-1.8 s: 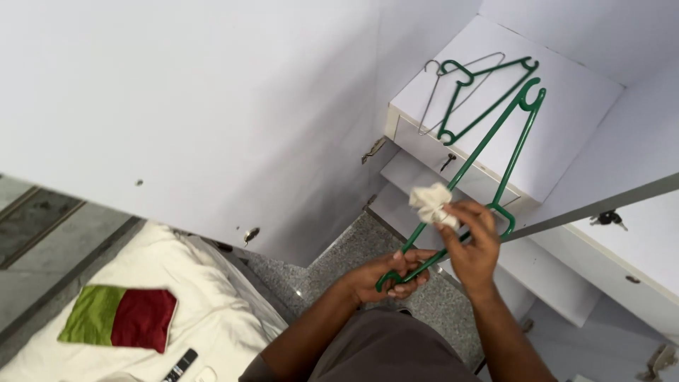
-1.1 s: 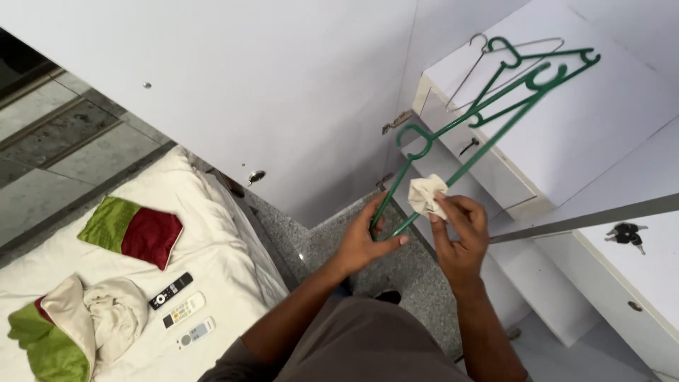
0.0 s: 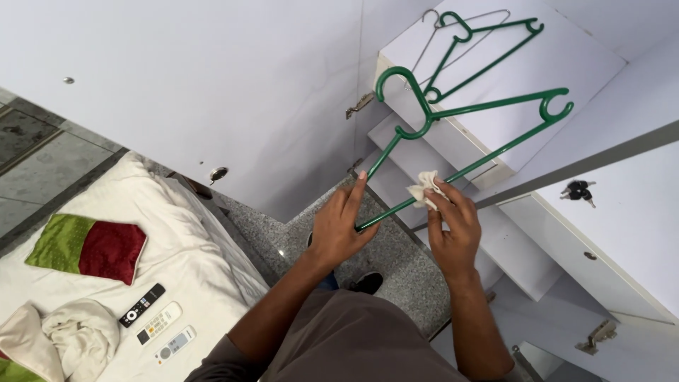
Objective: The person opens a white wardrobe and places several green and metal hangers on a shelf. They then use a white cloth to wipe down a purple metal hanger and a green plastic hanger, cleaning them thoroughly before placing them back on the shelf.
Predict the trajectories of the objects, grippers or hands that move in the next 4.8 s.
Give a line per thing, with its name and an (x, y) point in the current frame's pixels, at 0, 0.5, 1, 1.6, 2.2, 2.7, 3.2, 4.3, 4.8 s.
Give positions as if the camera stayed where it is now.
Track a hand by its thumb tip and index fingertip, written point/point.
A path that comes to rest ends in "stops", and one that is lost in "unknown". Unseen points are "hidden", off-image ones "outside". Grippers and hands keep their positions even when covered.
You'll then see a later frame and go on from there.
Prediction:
green plastic hanger: (443, 149) (465, 141) (452, 133) (451, 125) (439, 128) (412, 121) (426, 125) (420, 136) (416, 138)
white cloth: (426, 189) (448, 181) (427, 181) (461, 161) (453, 159) (419, 151) (430, 151) (444, 148) (450, 152)
left hand: (377, 224)/(362, 175) (389, 214)/(375, 162) (382, 212)/(367, 163) (388, 209)/(369, 155) (380, 211)/(360, 156) (352, 194)/(336, 139) (355, 189)/(349, 132) (352, 187)/(348, 131) (350, 187)/(341, 136)
right hand: (433, 202)/(432, 190) (455, 194)/(456, 182) (441, 194)/(435, 179) (462, 176)/(460, 165) (452, 175)/(460, 162) (421, 159)/(430, 141) (430, 161)/(443, 142) (456, 157)/(465, 143) (457, 157)/(469, 149)

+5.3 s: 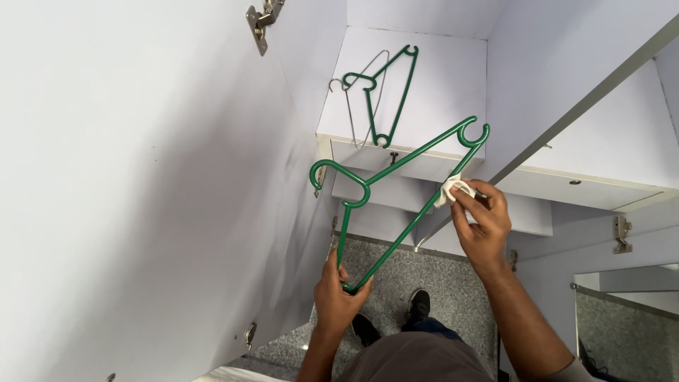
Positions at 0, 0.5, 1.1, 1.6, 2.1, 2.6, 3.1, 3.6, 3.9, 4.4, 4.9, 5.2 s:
green plastic hanger: (390, 199) (396, 206) (402, 217) (402, 223) (388, 224) (389, 225) (386, 222) (393, 244) (383, 240) (405, 183) (410, 181) (425, 180)
white cloth: (454, 191) (448, 188) (465, 171) (491, 170) (471, 188) (482, 178) (472, 181) (446, 214) (444, 241) (437, 247) (441, 263) (456, 257)
left hand: (370, 278)/(335, 245) (371, 281)/(337, 246) (378, 291)/(380, 272) (367, 288)/(372, 269) (343, 280)/(352, 267) (343, 280)/(352, 268) (338, 278)/(343, 261) (336, 277)/(338, 259) (313, 257)/(303, 239) (417, 272)/(414, 255) (424, 281)/(419, 272) (429, 285)/(426, 274)
right hand: (452, 198)/(455, 190) (450, 192)/(462, 181) (466, 176)/(471, 167) (490, 172)/(502, 163) (475, 183)/(478, 172) (474, 181)/(476, 164) (477, 181)/(472, 166) (447, 221)/(435, 207) (431, 240)/(425, 234) (441, 230)/(426, 225) (448, 262)/(438, 246) (460, 254)/(461, 240)

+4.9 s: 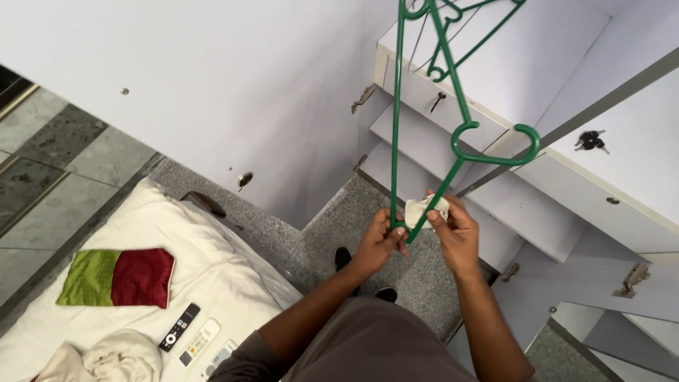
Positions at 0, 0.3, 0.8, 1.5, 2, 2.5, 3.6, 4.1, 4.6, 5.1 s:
green plastic hanger: (433, 125) (447, 125) (449, 118) (425, 119) (410, 132) (452, 145) (427, 132) (430, 108) (427, 92) (406, 92)
white cloth: (424, 211) (441, 211) (426, 217) (428, 204) (405, 225) (412, 228) (431, 181) (433, 145) (420, 130) (393, 155)
left hand: (401, 227)/(401, 220) (404, 226)/(406, 218) (402, 223)/(404, 212) (392, 229)/(398, 225) (393, 232)/(398, 220) (389, 233)/(389, 230) (377, 225)/(383, 222) (380, 197)/(380, 189) (372, 172)/(371, 171) (366, 171)/(368, 162)
right hand: (431, 212)/(430, 195) (446, 209)/(453, 198) (425, 229)/(420, 216) (437, 216)/(442, 188) (409, 231)/(405, 211) (424, 229)/(417, 211) (425, 198)/(430, 175) (430, 157)/(428, 143) (443, 135)/(437, 125) (404, 161)/(408, 157)

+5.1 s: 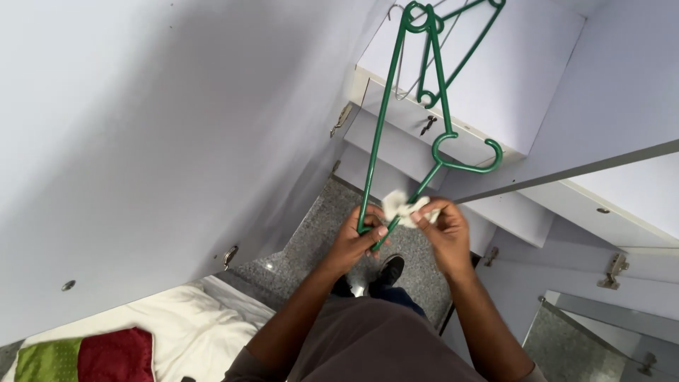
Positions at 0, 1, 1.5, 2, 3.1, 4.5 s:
green plastic hanger: (414, 136) (400, 176) (418, 204) (416, 211) (414, 219) (450, 200)
white cloth: (407, 209) (466, 195) (439, 194) (457, 192) (459, 195) (484, 172)
left hand: (381, 228)/(379, 213) (407, 237)/(381, 189) (392, 223)/(394, 210) (386, 224)/(387, 221) (381, 230)/(384, 232) (419, 208)/(420, 213)
right hand: (421, 215)/(426, 211) (470, 188)/(477, 182) (448, 198)/(447, 178) (457, 194)/(460, 178) (465, 198)/(468, 190) (473, 187)/(480, 159)

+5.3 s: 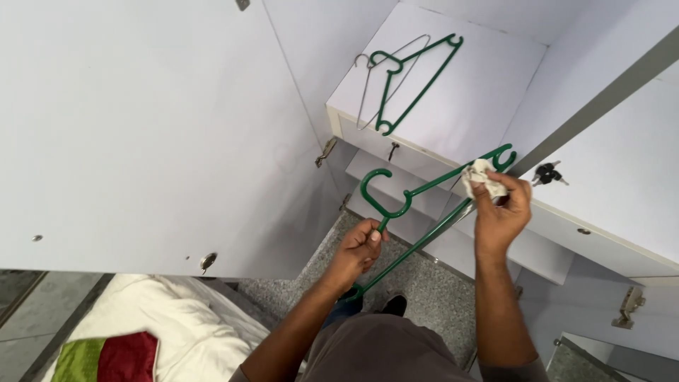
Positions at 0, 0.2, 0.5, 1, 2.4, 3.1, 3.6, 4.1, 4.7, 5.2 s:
green plastic hanger: (412, 218) (416, 215) (410, 216) (409, 202) (365, 207) (342, 192) (332, 181) (343, 191) (320, 182) (308, 183)
white cloth: (483, 180) (448, 189) (447, 179) (400, 208) (354, 207) (354, 220) (346, 219) (362, 239) (359, 217) (363, 225)
left hand: (378, 233)/(383, 240) (382, 232)/(388, 240) (374, 233)/(383, 240) (378, 224)/(386, 230) (335, 217)/(343, 229) (331, 222)/(330, 227) (322, 215)/(315, 213) (338, 217)/(341, 222) stops
right hand: (476, 182)/(488, 177) (443, 195)/(452, 187) (443, 187)/(451, 176) (403, 213)/(405, 202) (350, 212)/(355, 195) (358, 215)/(354, 207) (349, 215)/(347, 207) (358, 235)/(353, 228) (360, 221)/(355, 210) (366, 218)/(363, 210)

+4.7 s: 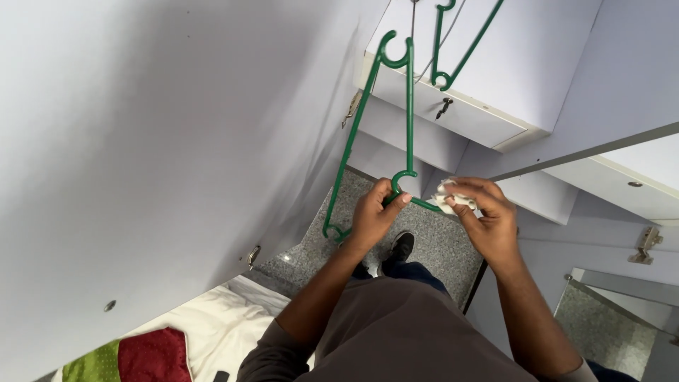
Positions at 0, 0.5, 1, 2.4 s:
green plastic hanger: (382, 154) (370, 157) (374, 166) (566, 183)
white cloth: (451, 197) (447, 203) (449, 212) (608, 276)
left hand: (410, 197)/(399, 198) (413, 195)/(406, 197) (416, 202)/(414, 203) (644, 304)/(656, 259)
right hand: (451, 201)/(447, 189) (452, 196)/(444, 186) (450, 205)/(448, 197) (615, 266)/(611, 253)

